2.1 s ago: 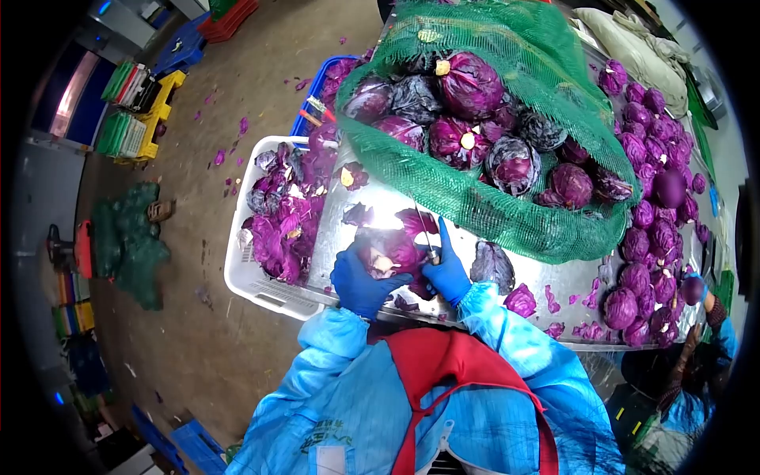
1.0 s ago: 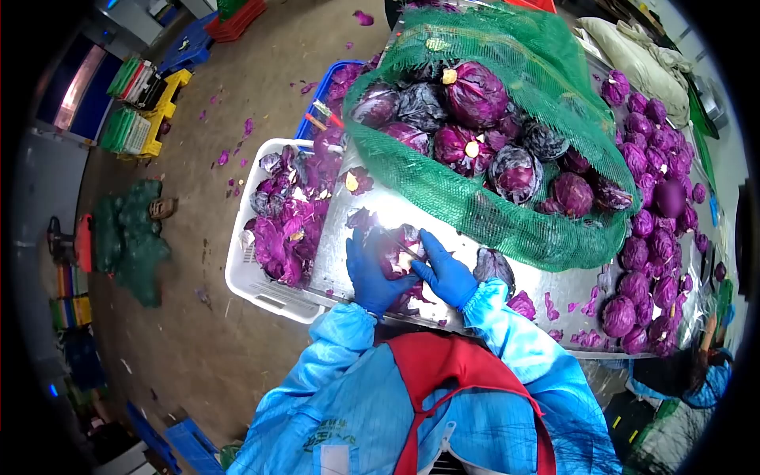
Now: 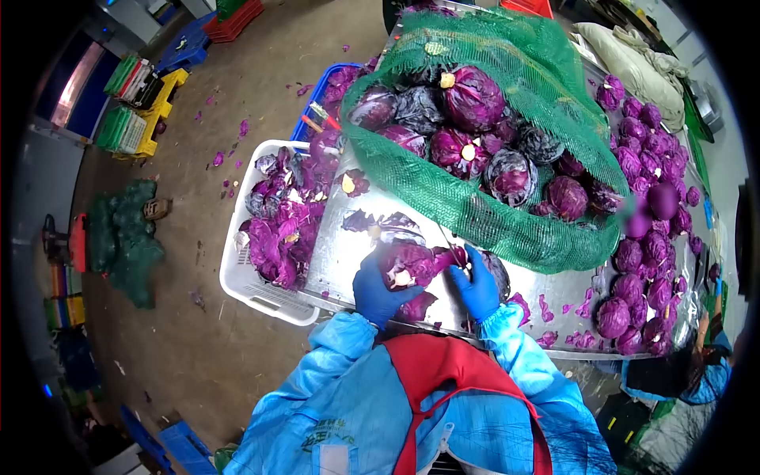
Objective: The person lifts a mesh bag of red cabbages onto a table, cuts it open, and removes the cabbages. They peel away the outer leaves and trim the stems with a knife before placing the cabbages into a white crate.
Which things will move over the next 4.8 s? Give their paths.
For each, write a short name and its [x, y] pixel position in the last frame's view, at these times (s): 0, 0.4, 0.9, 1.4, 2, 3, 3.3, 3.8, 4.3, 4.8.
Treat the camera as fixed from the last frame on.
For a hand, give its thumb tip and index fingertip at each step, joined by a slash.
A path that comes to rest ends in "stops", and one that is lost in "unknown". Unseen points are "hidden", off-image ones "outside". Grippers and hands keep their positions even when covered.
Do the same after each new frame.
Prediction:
red cabbage: [405, 265] [412, 261] [405, 263] [405, 270] [409, 271] [409, 278] [396, 274] [394, 276] [399, 269] [379, 270]
knife: [451, 247] [415, 234] [442, 248] [414, 241] [418, 232] [427, 257] [453, 254] [453, 265] [431, 244] [456, 250]
left hand: [419, 287]/[382, 246] [429, 288]/[403, 239] [415, 297]/[395, 240] [418, 300]/[399, 248] [421, 298]/[401, 252] [430, 301]/[401, 254] [408, 300]/[373, 254] [398, 289]/[369, 261] [403, 278]/[373, 256] [366, 275]/[357, 255]
right hand: [450, 269]/[464, 246] [432, 257]/[434, 242] [446, 264]/[444, 257] [428, 268]/[430, 246] [430, 261]/[434, 251] [427, 265]/[434, 261] [447, 264]/[448, 259] [443, 279]/[451, 268] [435, 274]/[439, 271] [449, 268]/[452, 256]

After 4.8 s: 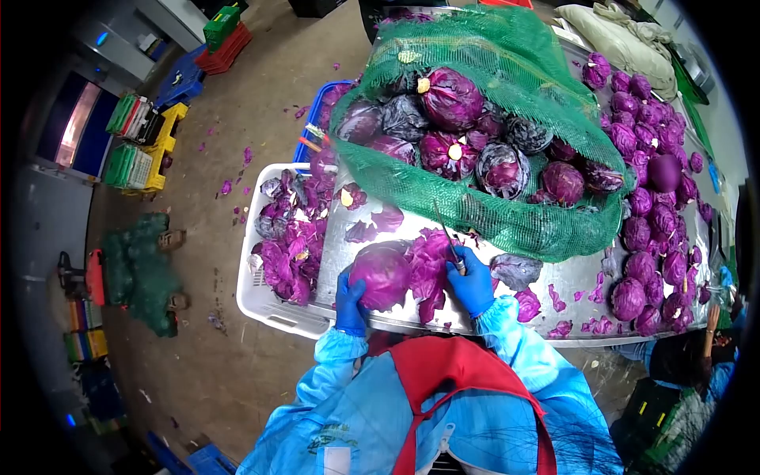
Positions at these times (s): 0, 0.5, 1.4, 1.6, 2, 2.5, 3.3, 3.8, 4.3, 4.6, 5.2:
red cabbage: [380, 275] [389, 275] [407, 271] [408, 270] [415, 264] [399, 290] [409, 273] [416, 268] [423, 248] [420, 255] [414, 262]
knife: [452, 248] [406, 250] [430, 273] [421, 267] [430, 254] [432, 260] [421, 278] [430, 259] [445, 254] [473, 234] [489, 251]
left hand: [367, 282]/[358, 263] [410, 296]/[371, 260] [436, 298]/[390, 254] [435, 296]/[391, 254] [441, 295]/[396, 250] [398, 285]/[386, 269] [384, 265]/[418, 265] [408, 260]/[424, 273] [441, 266]/[417, 232] [442, 280]/[421, 247] [437, 283]/[404, 244]
right hand: [447, 267]/[450, 255] [408, 278]/[413, 260] [432, 284]/[440, 252] [427, 280]/[433, 249] [441, 252]/[440, 241] [440, 273]/[440, 254] [421, 288]/[437, 255] [437, 281]/[451, 252] [448, 267]/[456, 248] [477, 242]/[464, 249] [477, 271]/[489, 247]

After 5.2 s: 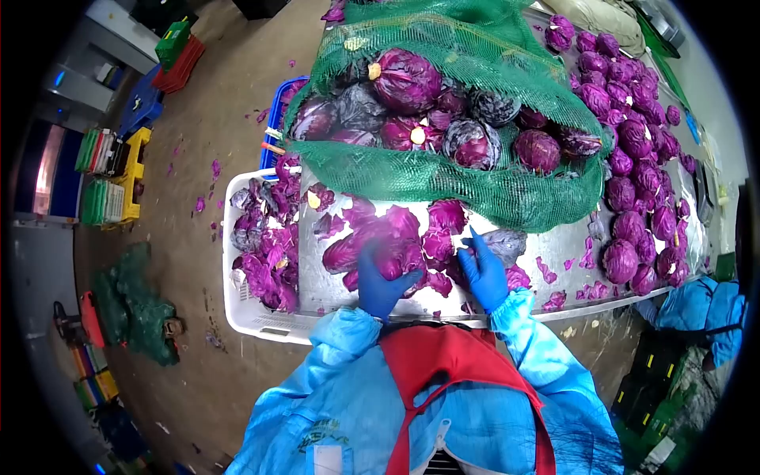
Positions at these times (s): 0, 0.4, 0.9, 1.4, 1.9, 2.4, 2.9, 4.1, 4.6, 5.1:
red cabbage: [391, 258] [402, 264] [402, 257] [403, 261] [393, 268] [382, 270] [378, 271] [381, 280] [384, 282] [372, 268]
knife: [468, 235] [421, 275] [430, 240] [407, 228] [410, 216] [412, 248] [396, 251] [377, 238] [446, 218] [391, 228]
left hand: [417, 276]/[377, 241] [424, 287]/[383, 236] [422, 280]/[387, 233] [419, 286]/[394, 235] [408, 288]/[388, 251] [398, 284]/[370, 256] [388, 277]/[362, 252] [400, 294]/[373, 257] [385, 299]/[363, 252] [357, 274]/[347, 242]
right hand: [457, 258]/[466, 231] [420, 288]/[425, 246] [431, 249]/[428, 230] [407, 244]/[415, 233] [413, 223]/[417, 218] [422, 278]/[429, 258] [401, 273]/[403, 263] [391, 270]/[400, 246] [450, 239]/[456, 235] [403, 259]/[403, 252]

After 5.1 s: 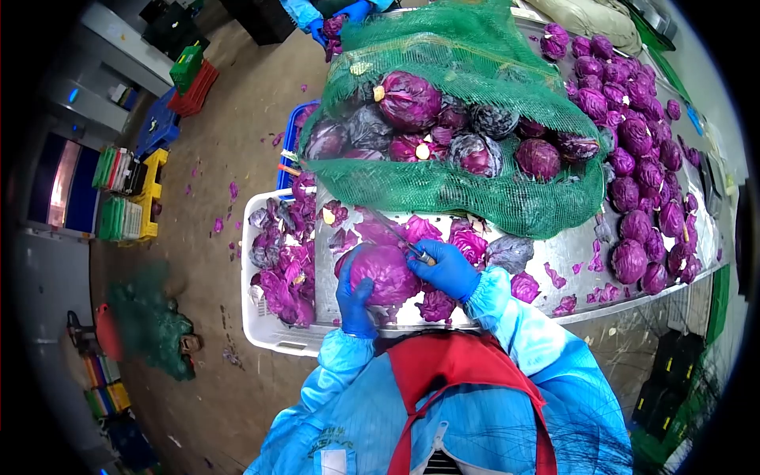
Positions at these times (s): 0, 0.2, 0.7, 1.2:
red cabbage: [382, 274] [373, 270] [381, 264] [424, 263]
knife: [399, 237] [415, 266] [407, 243] [461, 229]
left hand: [368, 280]/[359, 251] [345, 270]/[357, 255] [348, 260]/[376, 240] [394, 242]/[426, 234]
right hand: [412, 266]/[411, 260] [426, 302]/[424, 300] [411, 274]/[411, 242] [464, 266]/[466, 255]

